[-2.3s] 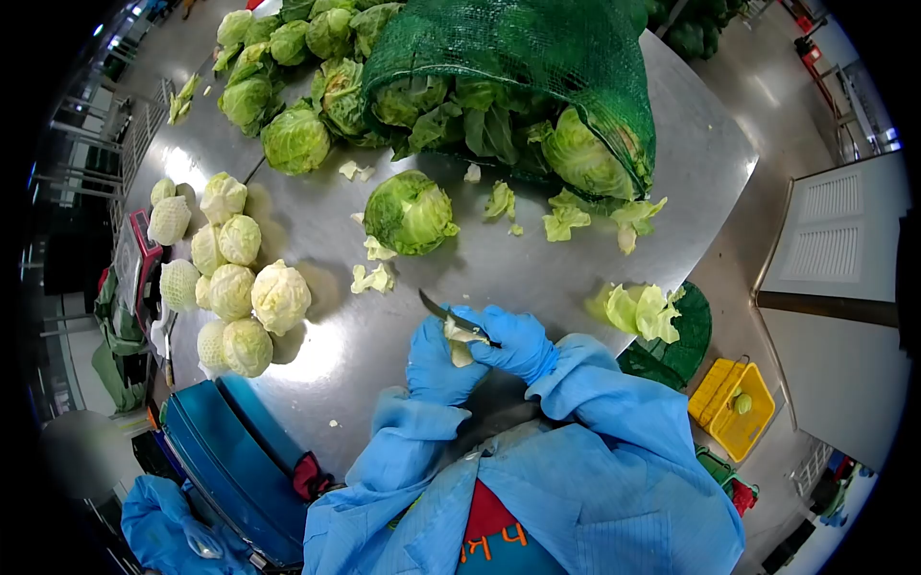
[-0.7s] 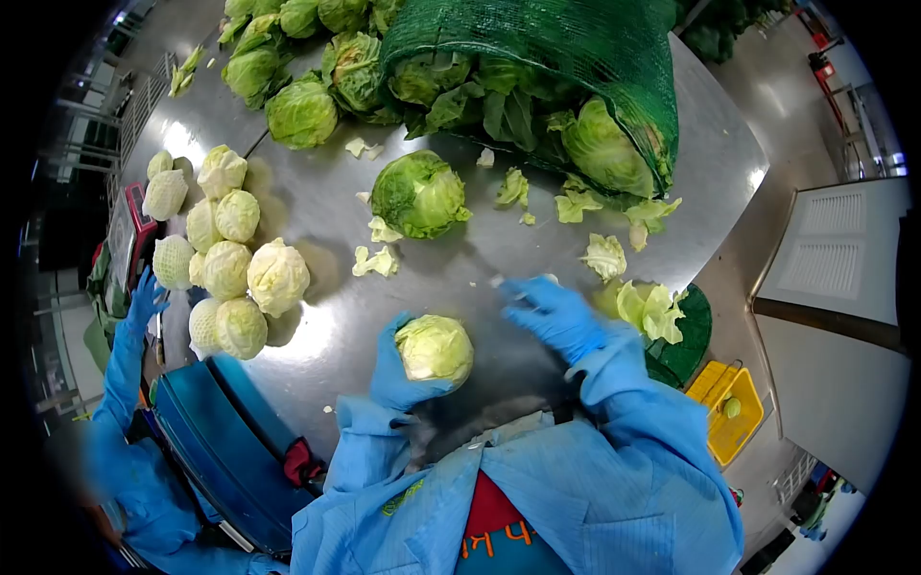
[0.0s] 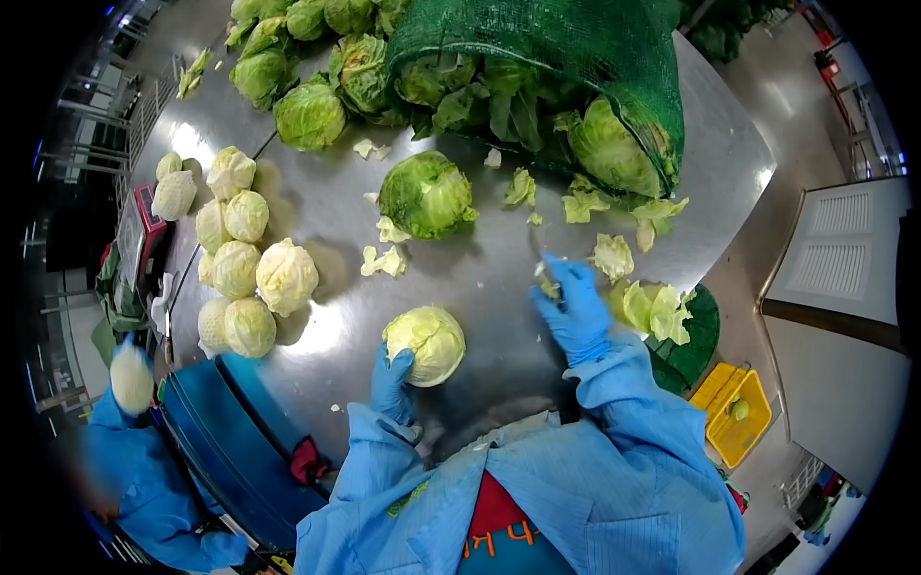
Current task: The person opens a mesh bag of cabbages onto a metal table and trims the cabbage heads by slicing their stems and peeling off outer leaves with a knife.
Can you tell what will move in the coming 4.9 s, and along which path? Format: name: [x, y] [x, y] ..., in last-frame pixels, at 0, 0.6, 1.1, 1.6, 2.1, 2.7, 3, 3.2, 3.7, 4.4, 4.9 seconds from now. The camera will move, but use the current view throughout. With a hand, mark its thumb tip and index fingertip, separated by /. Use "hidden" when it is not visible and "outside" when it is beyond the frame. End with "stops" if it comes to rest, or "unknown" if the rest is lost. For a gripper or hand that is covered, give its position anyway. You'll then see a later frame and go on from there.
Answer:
curved knife: [545, 273] [474, 334] [643, 248] [520, 268] [684, 306] [569, 285] [552, 303] [540, 305] [493, 356] [558, 261] [510, 297]
pale cabbage head: [423, 345] [423, 359] [472, 353] [438, 342] [409, 366] [389, 343] [404, 329] [434, 341] [451, 340] [472, 352] [467, 344]
bunch of pale cabbage leaves: [655, 310] [655, 310] [655, 310] [655, 310] [653, 354] hidden hidden hidden hidden hidden hidden
light green cabbage leaf: hidden hidden [568, 236] [612, 227] stops
left hand: [408, 353]/[408, 327] [397, 357]/[410, 336] [490, 386]/[452, 315] [422, 342]/[430, 331] [366, 348]/[404, 318] [353, 331]/[409, 302] [352, 330]/[416, 296] [403, 359]/[417, 300] [491, 377]/[429, 308] [504, 383]/[446, 319] [499, 370]/[455, 312]
right hand: [533, 293]/[549, 258] [462, 342]/[468, 335] [614, 237]/[622, 222] [559, 271]/[533, 248] [689, 320]/[687, 295] [570, 304]/[573, 269] [545, 318]/[550, 279] [528, 322]/[522, 301] [506, 376]/[529, 358] [519, 262]/[531, 275] [497, 352]/[508, 330]

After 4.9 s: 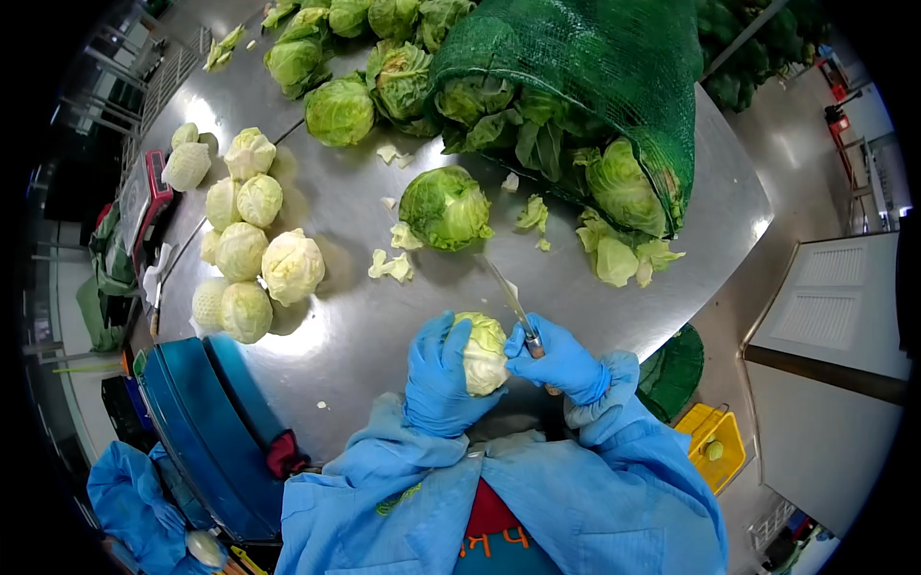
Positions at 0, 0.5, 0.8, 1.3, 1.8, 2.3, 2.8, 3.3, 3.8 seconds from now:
curved knife: [520, 313] [533, 308] [526, 319] [550, 303] [567, 310] [489, 357] [482, 327] [491, 329] [474, 323]
pale cabbage head: [473, 354] [485, 363] [480, 359] [434, 341] [451, 350] [475, 344] [484, 334] [486, 337] [482, 348]
left hand: [500, 382]/[468, 322] [501, 400]/[470, 323] [480, 389]/[441, 315] [395, 331]/[425, 315] [459, 363]/[433, 323] [497, 364]/[445, 318] [504, 356]/[462, 312] [506, 356]/[461, 304] [501, 351]/[474, 318]
right hand: [503, 363]/[514, 345] [507, 339]/[504, 314] [506, 341]/[503, 332] [535, 311]/[526, 306] [557, 314]/[549, 308] [496, 374]/[519, 374] [497, 354]/[510, 354] [503, 342]/[514, 352] [486, 352]/[485, 323]

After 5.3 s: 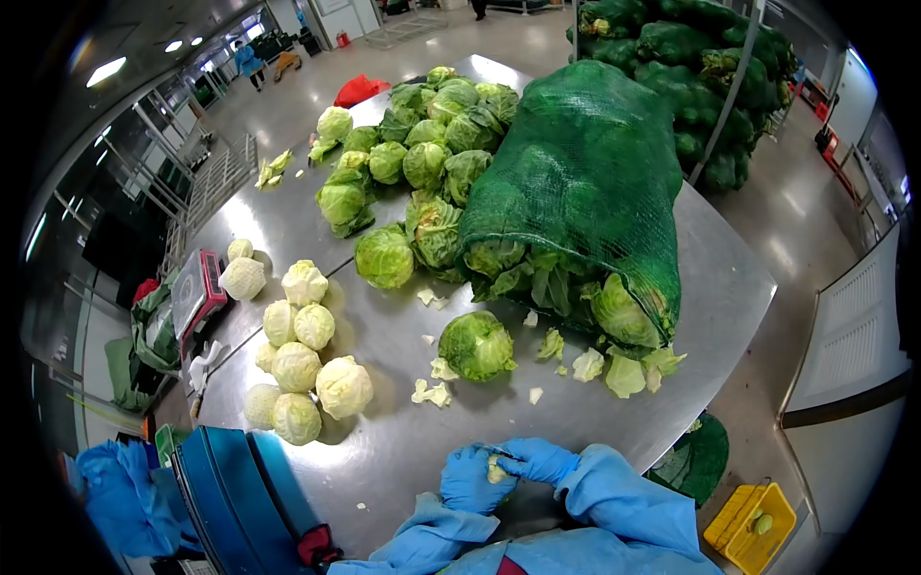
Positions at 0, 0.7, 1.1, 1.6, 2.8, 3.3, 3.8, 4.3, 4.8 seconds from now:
curved knife: [501, 453] [633, 401] [801, 343] [500, 432] [555, 431] [495, 447] [619, 421] [777, 345] [843, 291]
pale cabbage head: [491, 470] [464, 473] [468, 470] [475, 476] [461, 478] [464, 476] [454, 470] [451, 464] [459, 469]
left hand: [514, 474]/[492, 453] [476, 466]/[455, 446] [484, 495]/[451, 443] [490, 505]/[463, 449] [472, 509]/[445, 457] [471, 504]/[447, 447] [461, 490]/[436, 445] [454, 469]/[431, 433] [471, 479]/[440, 443]
right hand: [498, 466]/[493, 455] [622, 399]/[629, 377] [784, 330]/[792, 316] [482, 455]/[478, 444] [550, 421]/[536, 424] [487, 459]/[488, 446] [598, 442]/[593, 438] [852, 259]/[849, 264] [825, 282]/[825, 278]

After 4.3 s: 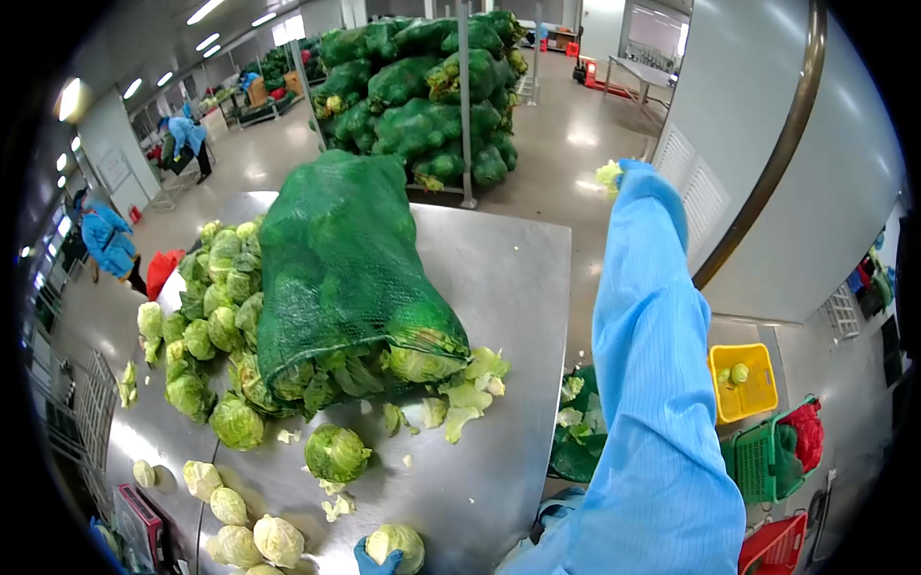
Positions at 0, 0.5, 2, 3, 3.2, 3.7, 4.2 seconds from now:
curved knife: [575, 283] [628, 185] [407, 495] [403, 482] [394, 421] [392, 506] [389, 473]
left hand: [397, 551]/[363, 536] [411, 550]/[373, 539] outside/[368, 536] [360, 567]/[380, 526] [364, 563]/[379, 524] [377, 546]/[379, 520] [378, 554]/[388, 521]
right hand: [614, 157]/[614, 163] [605, 193]/[604, 190] [404, 518]/[395, 508] [392, 506]/[393, 501] [389, 450]/[391, 441] [390, 530]/[376, 514] [383, 493]/[390, 502]

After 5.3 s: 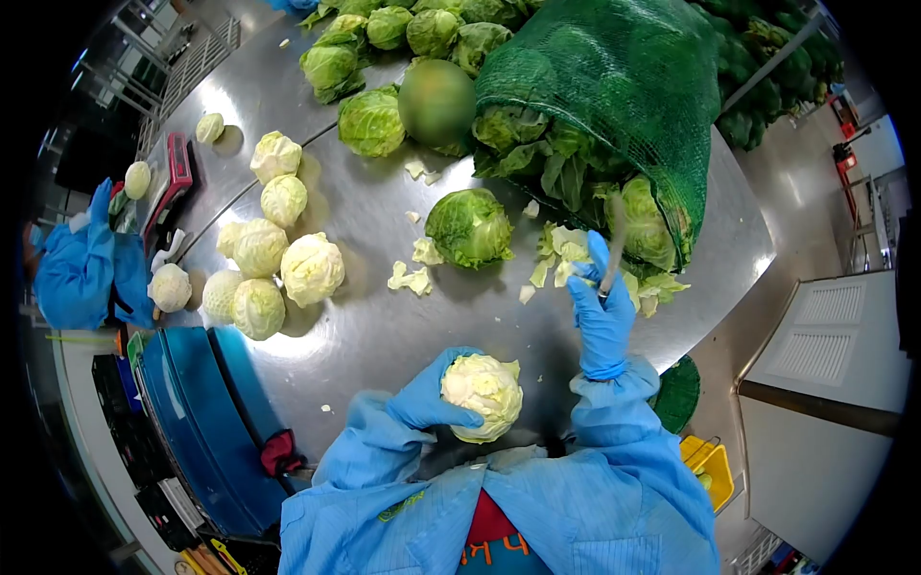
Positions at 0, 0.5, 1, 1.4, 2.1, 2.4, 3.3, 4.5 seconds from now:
curved knife: [609, 273] [493, 367] [543, 349] [542, 314] [558, 369] [565, 314] [556, 316] [611, 326]
pale cabbage head: [479, 397] [478, 396] [487, 398] [442, 377] [430, 345] [339, 303] [212, 260] hidden
large leafy green cabbage: [649, 223] [649, 223] [649, 223] [649, 223] [649, 223] [649, 223] [649, 223] [533, 325]
small pale cabbage leaf: hidden hidden hidden hidden [517, 406] [531, 385] stops
left hand: [478, 420]/[481, 357] [483, 413]/[488, 362] [486, 417]/[499, 367] [396, 350]/[460, 338] [395, 334]/[442, 318] [292, 298]/[323, 276] [208, 243]/[185, 257] [477, 314]/[484, 314]
right hand: [569, 282]/[576, 259] [496, 395]/[485, 361] [502, 373]/[504, 350] [523, 336]/[514, 320] [533, 395]/[518, 382] [550, 335]/[549, 316] [545, 331]/[549, 316] [592, 336]/[590, 330]

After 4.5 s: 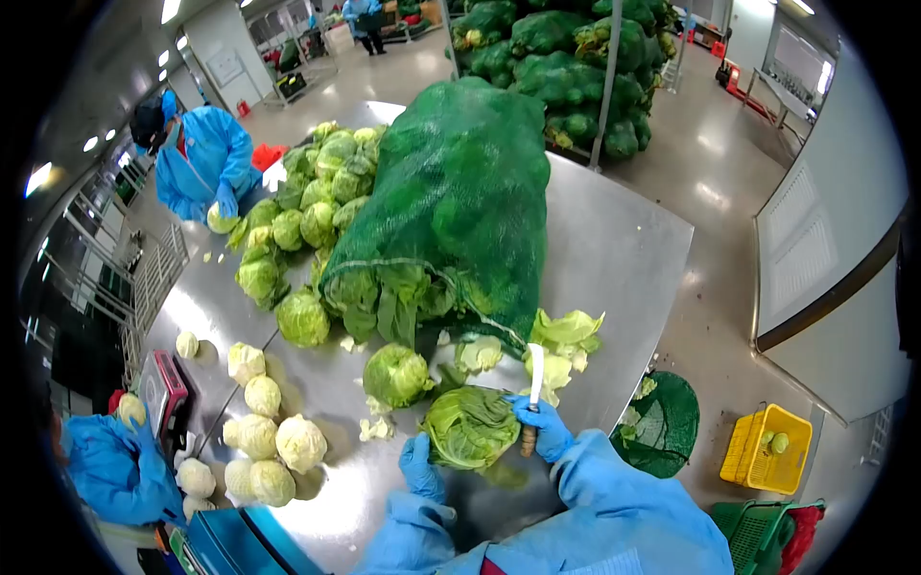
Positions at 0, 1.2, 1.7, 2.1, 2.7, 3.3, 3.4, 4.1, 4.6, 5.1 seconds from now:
curved knife: [534, 398] [512, 375] [516, 386] [658, 389] [471, 398] [529, 379] [545, 360] [532, 431] [504, 426] [519, 428]
large leafy green cabbage: [471, 427] [457, 424] [457, 424] [450, 422] [467, 420] [491, 403] [484, 406] [458, 424] [466, 419] [449, 437]
round green cabbage: [396, 375] [366, 350] stops
dark green outer leaf: hidden hidden hidden hidden hidden [516, 398] [522, 390] [603, 374] stops
bunch of green outer leaves: hidden hidden hidden hidden hidden hidden hidden [423, 391] [426, 387] [467, 384]
left hand: [420, 436]/[429, 434] [382, 391]/[355, 370] [551, 491]/[539, 458] [509, 434]/[506, 414] [454, 452]/[435, 421] [500, 409]/[460, 378] [492, 414]/[449, 389] [480, 435]/[435, 391] [490, 423]/[442, 383] [460, 462]/[412, 416]
right hand: [520, 414]/[518, 410] [497, 399]/[499, 375] [524, 403]/[520, 387] [647, 399]/[646, 383] [460, 431]/[456, 382] [516, 388]/[528, 386] [528, 378]/[535, 385] [533, 440]/[530, 411] [507, 438]/[508, 426] [507, 412]/[506, 414]

